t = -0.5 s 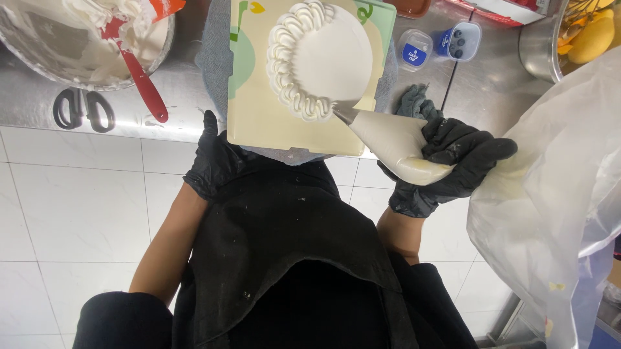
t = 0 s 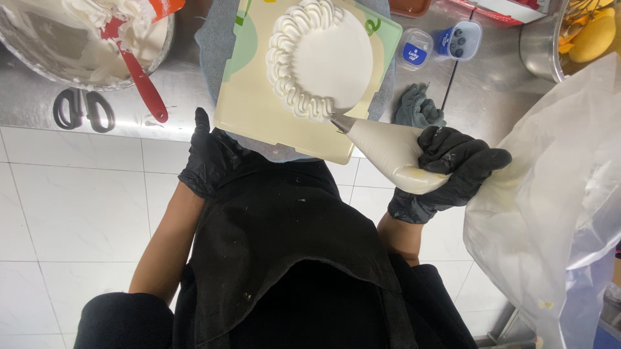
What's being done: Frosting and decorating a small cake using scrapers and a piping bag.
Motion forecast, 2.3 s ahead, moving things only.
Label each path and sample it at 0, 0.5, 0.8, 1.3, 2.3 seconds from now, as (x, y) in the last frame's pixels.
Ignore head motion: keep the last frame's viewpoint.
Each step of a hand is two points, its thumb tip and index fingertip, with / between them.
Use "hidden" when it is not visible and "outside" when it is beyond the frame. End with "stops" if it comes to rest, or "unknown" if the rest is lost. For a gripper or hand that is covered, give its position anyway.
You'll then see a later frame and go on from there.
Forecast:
piping bag of white cream: (396, 151) (516, 134) (495, 169) (416, 123) (398, 121)
left hand: (198, 108)/(244, 116) (205, 107)/(251, 116) (211, 105)/(258, 109) (227, 102)/(261, 102) (230, 103)/(263, 103)
right hand: (503, 160)/(452, 165) (513, 166)/(581, 144) (518, 174)/(551, 147) (500, 119)/(494, 105) (494, 117)/(461, 123)

